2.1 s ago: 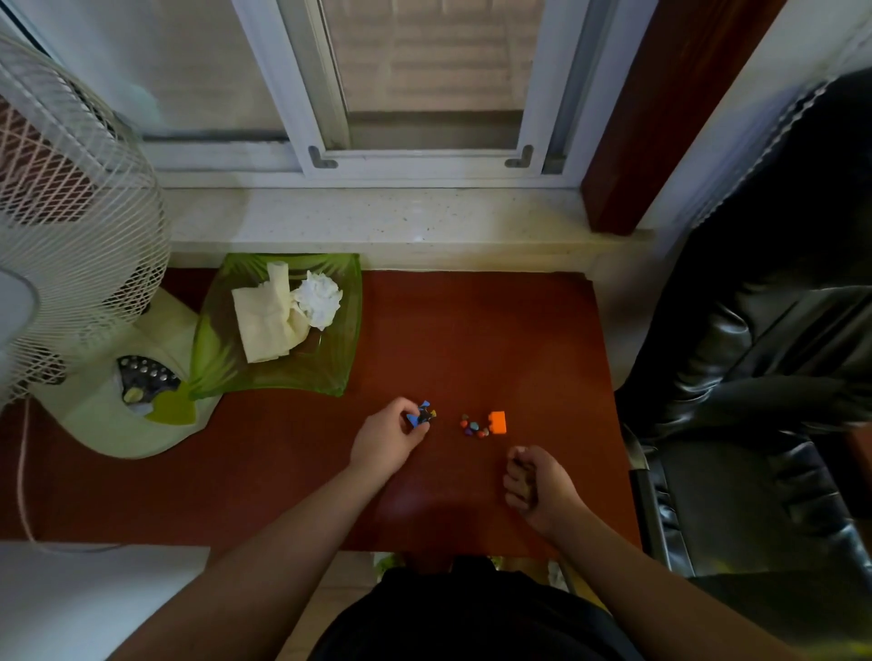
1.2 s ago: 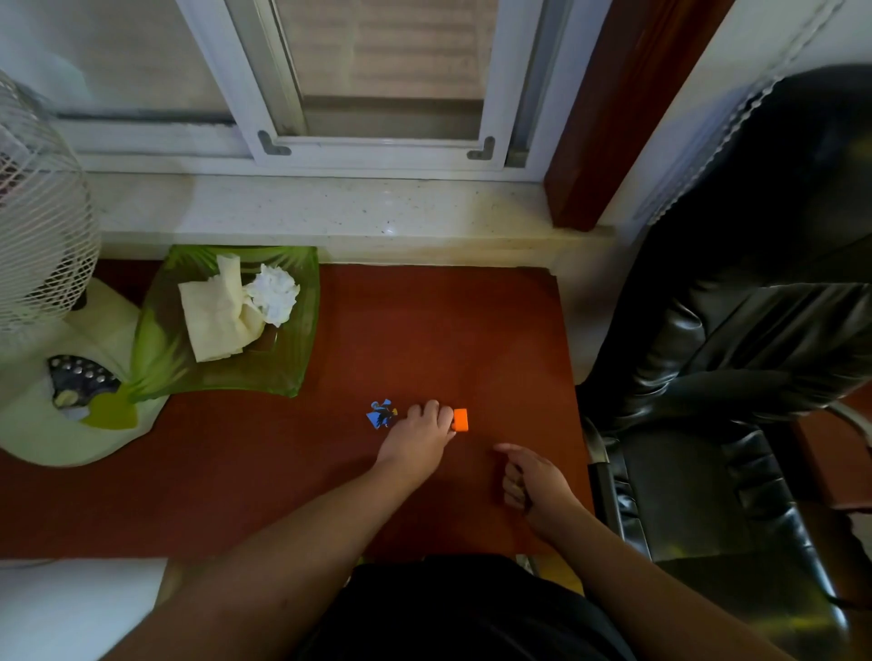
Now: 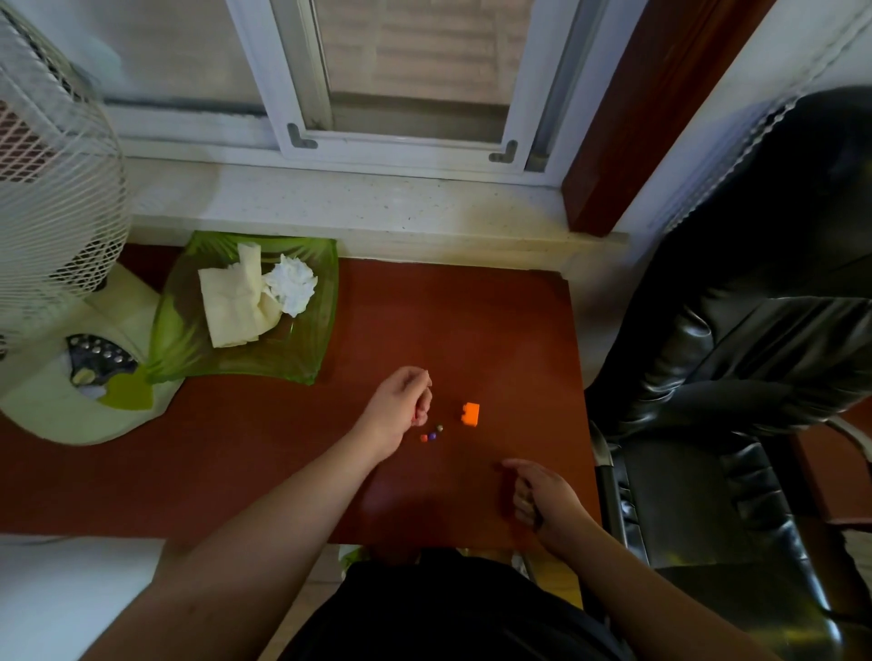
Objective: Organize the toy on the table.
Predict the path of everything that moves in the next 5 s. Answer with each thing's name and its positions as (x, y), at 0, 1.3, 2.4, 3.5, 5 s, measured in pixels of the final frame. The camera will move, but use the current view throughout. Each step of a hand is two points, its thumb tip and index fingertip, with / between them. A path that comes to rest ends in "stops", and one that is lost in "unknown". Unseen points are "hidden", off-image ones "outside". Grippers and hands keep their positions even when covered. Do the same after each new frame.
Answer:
blue toy figure: (394, 406) (394, 406) (394, 406) (394, 406) (367, 417)
red toy block: hidden (387, 430) (341, 480) (362, 441) (348, 473)
brownish lumpy toy: hidden hidden hidden (500, 449) (468, 447)
left hand: (424, 377)/(429, 388) (412, 389)/(398, 415) (350, 431)/(368, 439) (377, 392)/(369, 413) (361, 413)/(368, 427)
right hand: (521, 469)/(501, 468) (498, 423)/(491, 449) (440, 429)/(437, 416) (487, 397)/(489, 423) (445, 390)/(445, 413)

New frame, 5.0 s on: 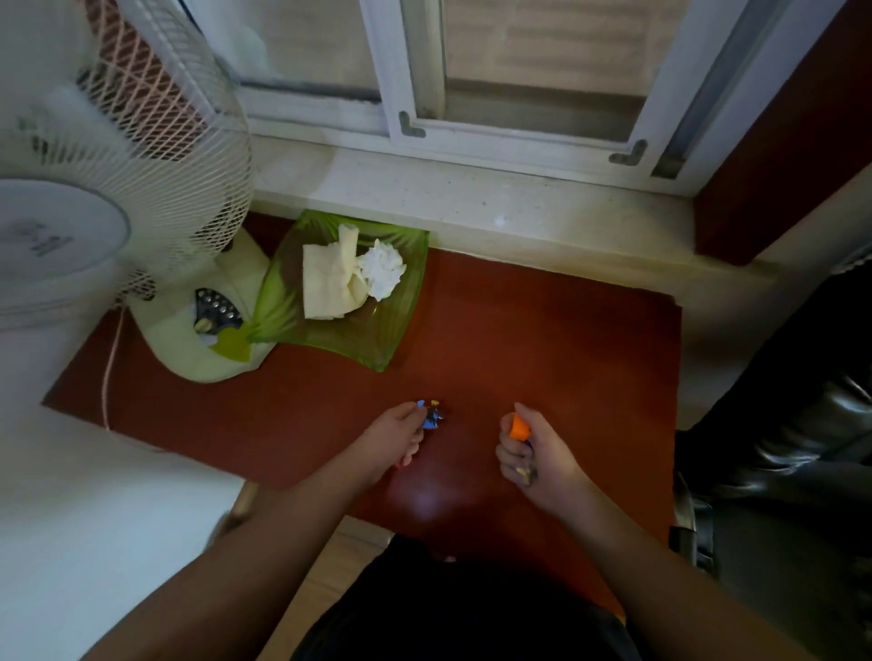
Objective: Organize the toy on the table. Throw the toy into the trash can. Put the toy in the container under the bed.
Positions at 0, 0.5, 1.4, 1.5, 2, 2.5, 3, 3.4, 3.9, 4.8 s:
blue toy figure: (429, 414) (292, 487) outside outside (171, 614) hidden hidden hidden hidden hidden
orange toy block: (519, 428) (380, 465) outside outside (196, 579) (212, 556) (146, 574) (83, 611) outside hidden
red toy block: (401, 463) hidden hidden hidden hidden hidden outside outside outside outside
bunch of small colored beads: hidden hidden hidden hidden hidden hidden hidden (118, 612) outside hidden
brownish lumpy toy: (525, 473) (407, 501) outside outside (214, 598) (223, 574) (169, 602) (115, 655) outside hidden
left hand: (424, 408)/(428, 424) (290, 488)/(297, 504) outside outside (169, 621)/(174, 620) (205, 589)/(216, 585) (119, 629)/(111, 648) (74, 638)/outside outside outside
right hand: (513, 406)/(507, 432) (369, 445)/(371, 473) outside (66, 649)/outside (193, 566)/(195, 587) (196, 554)/(226, 554) (152, 553)/(144, 579) (103, 566)/(76, 613) outside unknown

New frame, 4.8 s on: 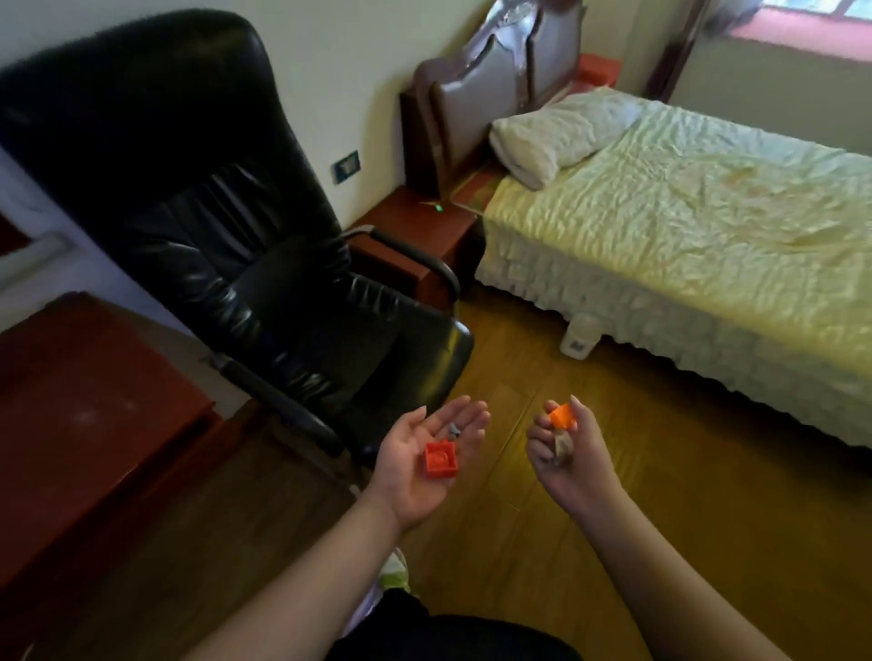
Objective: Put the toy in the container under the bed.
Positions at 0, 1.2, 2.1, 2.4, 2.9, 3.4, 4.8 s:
orange toy block: (561, 416) (706, 264) (670, 177) (679, 170) (663, 169) (645, 205) (582, 310)
red toy block: (440, 459) (634, 263) hidden hidden (658, 180) hidden hidden
small teal and gray toy: (454, 429) (644, 256) hidden hidden hidden hidden hidden
brownish lumpy toy: (563, 446) (706, 283) (671, 188) (684, 181) (681, 194) (656, 204) (591, 308)
left hand: (428, 410)/(466, 407) (640, 238)/(659, 250) (669, 169)/(668, 177) (689, 169)/(681, 174) (669, 176)/(667, 175) (659, 203)/(656, 210) (591, 308)/(587, 316)
right hand: (566, 399)/(544, 406) (716, 256)/(687, 259) (676, 168)/(658, 178) (688, 160)/(666, 174) (681, 187)/(672, 183) (657, 203)/(646, 198) (612, 311)/(606, 310)

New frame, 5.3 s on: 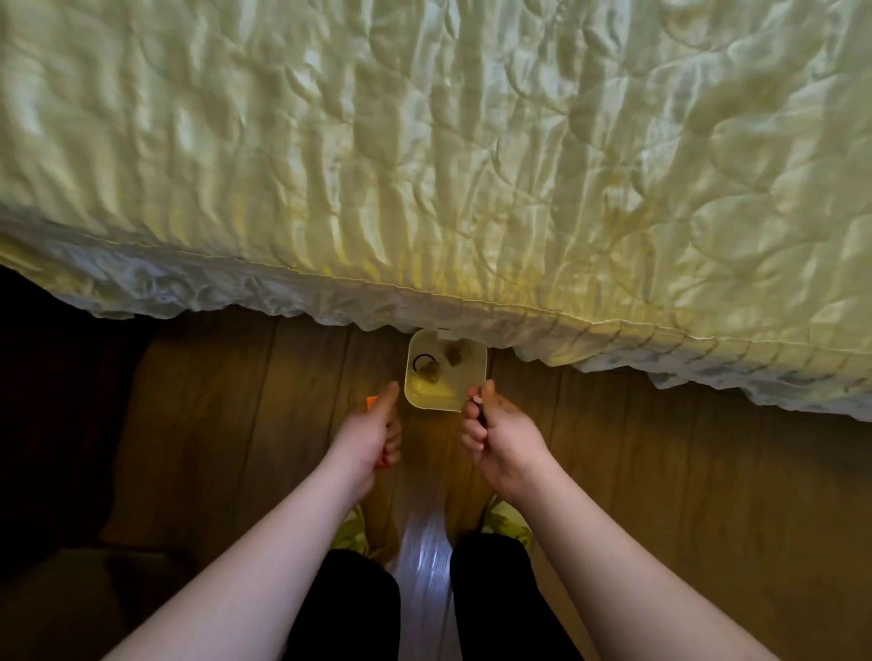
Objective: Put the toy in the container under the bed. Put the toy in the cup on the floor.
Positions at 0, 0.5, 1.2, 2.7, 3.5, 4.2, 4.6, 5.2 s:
orange toy block: (372, 402) (367, 407) (383, 411) hidden hidden hidden hidden outside
red toy block: (381, 462) (376, 464) (400, 511) hidden hidden hidden hidden outside
bunch of small colored beads: hidden hidden (548, 423) hidden hidden hidden hidden outside
left hand: (398, 386)/(385, 421) (395, 394)/(383, 425) (439, 403)/(418, 460) unknown
right hand: (484, 382)/(465, 393) (489, 381)/(466, 384) (593, 391)/(529, 388) unknown

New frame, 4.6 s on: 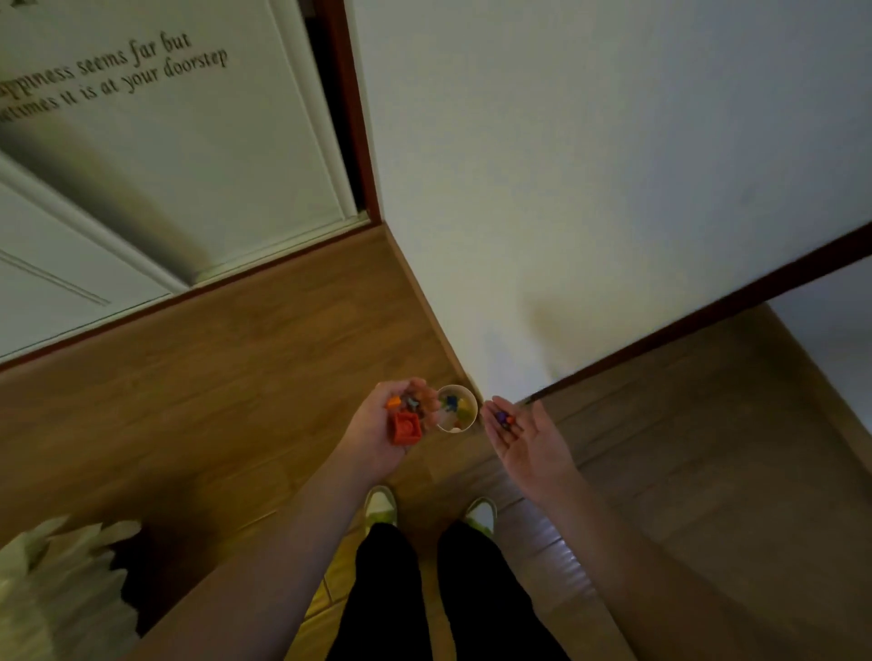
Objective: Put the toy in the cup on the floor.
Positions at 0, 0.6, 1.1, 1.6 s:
orange toy block: (394, 403) (402, 402) (403, 420) (436, 404)
red toy block: (405, 427) (409, 417) (414, 442) (456, 404)
small teal and gray toy: (411, 403) (412, 402) (414, 430) hidden
bunch of small colored beads: (504, 420) (463, 420) (434, 407) hidden
left hand: (409, 385)/(424, 386) (413, 393)/(420, 395) (419, 421)/(423, 423) (449, 405)/(446, 408)
right hand: (534, 405)/(494, 407) (470, 414)/(463, 413) (468, 408)/(464, 409) (497, 429)/(481, 430)

